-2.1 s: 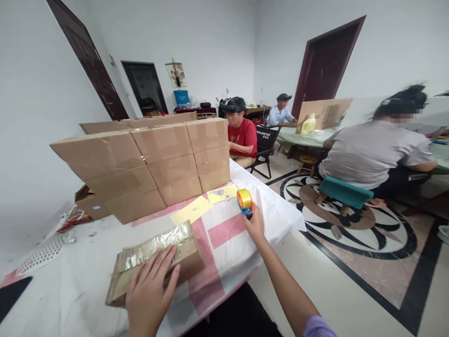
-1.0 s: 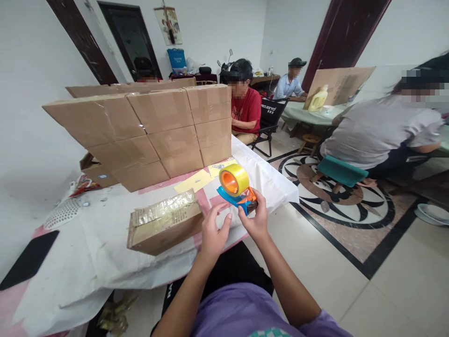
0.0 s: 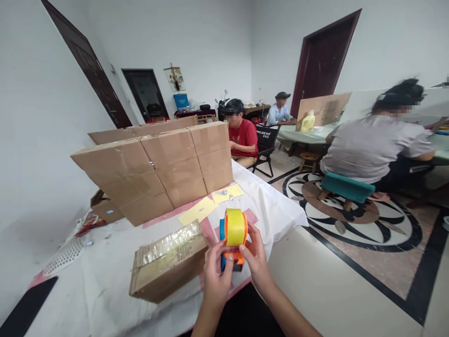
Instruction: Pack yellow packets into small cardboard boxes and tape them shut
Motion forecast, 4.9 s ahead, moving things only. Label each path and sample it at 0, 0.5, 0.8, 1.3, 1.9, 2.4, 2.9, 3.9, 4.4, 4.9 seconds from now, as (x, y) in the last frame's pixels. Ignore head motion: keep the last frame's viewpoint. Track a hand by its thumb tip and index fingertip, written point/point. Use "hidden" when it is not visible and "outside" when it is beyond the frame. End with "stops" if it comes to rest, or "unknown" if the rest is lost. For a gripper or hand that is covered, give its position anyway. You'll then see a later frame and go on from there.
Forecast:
blue and orange tape dispenser with yellow roll: (234, 238) (237, 241) (241, 251) (242, 260) (241, 259) (241, 255) (238, 258) (232, 250) (234, 249) (236, 242)
left hand: (229, 254)/(224, 243) (232, 258)/(228, 247) (235, 261)/(227, 245) (237, 262)/(236, 246) (232, 264)/(236, 251) (233, 263)/(235, 249) (230, 266)/(232, 249) (231, 266)/(231, 264) (236, 269)/(238, 271) (239, 275)/(242, 280)
right hand: (241, 244)/(244, 225) (248, 244)/(236, 240) (253, 238)/(239, 241) (253, 240)/(243, 242) (252, 240)/(242, 242) (252, 245)/(241, 243) (244, 250)/(235, 243) (241, 242)/(231, 235) (246, 234)/(230, 238) (252, 221)/(241, 225)

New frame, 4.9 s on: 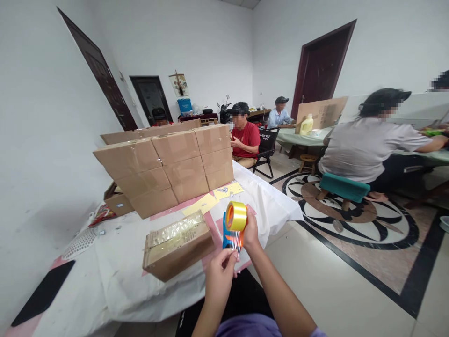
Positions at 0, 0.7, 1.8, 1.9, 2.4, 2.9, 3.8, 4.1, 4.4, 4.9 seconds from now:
blue and orange tape dispenser with yellow roll: (234, 226) (236, 227) (239, 225) (238, 227) (228, 236) (226, 242) (232, 253) stops
left hand: (237, 252)/(239, 257) (234, 261)/(238, 267) (234, 276)/(235, 271) (232, 278)/(235, 279) (230, 276)/(226, 258) (227, 276)/(231, 283) (231, 289)/(236, 298) (228, 287)/(234, 297) (227, 290)/(232, 298) (224, 287)/(231, 296)
right hand: (248, 208)/(239, 212) (248, 207)/(242, 212) (252, 202)/(242, 212) (251, 202)/(240, 213) (238, 212)/(232, 224) (237, 216)/(232, 226) (243, 222)/(234, 229) stops

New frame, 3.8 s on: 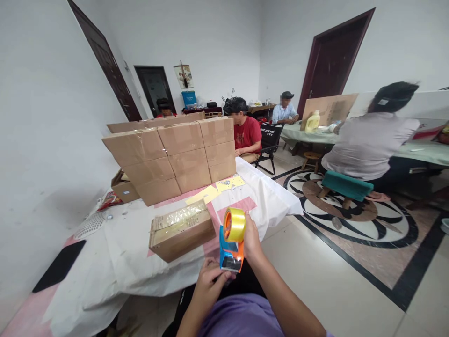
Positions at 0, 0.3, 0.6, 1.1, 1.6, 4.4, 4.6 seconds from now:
blue and orange tape dispenser with yellow roll: (233, 238) (232, 238) (230, 238) (231, 238) (231, 231) (251, 211) (242, 195)
strip of clear tape: hidden hidden hidden hidden hidden (174, 258) (176, 249)
left hand: (231, 269)/(235, 278) (228, 268)/(232, 277) (226, 270)/(230, 277) (224, 267)/(230, 276) (228, 263)/(226, 269) (169, 265)/(170, 262) (174, 248)/(173, 246)
right hand: (244, 210)/(235, 216) (245, 211)/(236, 218) (243, 211)/(234, 218) (244, 211)/(235, 216) (245, 207)/(235, 213) (267, 189)/(255, 198) (249, 177)/(239, 188)

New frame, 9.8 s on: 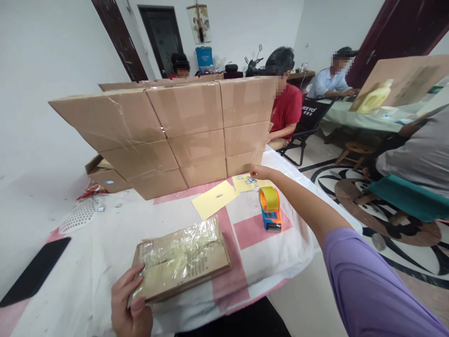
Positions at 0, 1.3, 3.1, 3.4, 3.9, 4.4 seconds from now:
small blue and white sticker: hidden hidden (268, 177) (275, 176) (232, 238) (226, 241)
left hand: (140, 293)/(142, 280) (127, 291)/(133, 278) unknown
right hand: (253, 178)/(253, 179) (257, 172)/(259, 178) (264, 178)/(266, 177) (276, 175)/(274, 173) (232, 238)/(226, 237) (229, 241)/(223, 241)

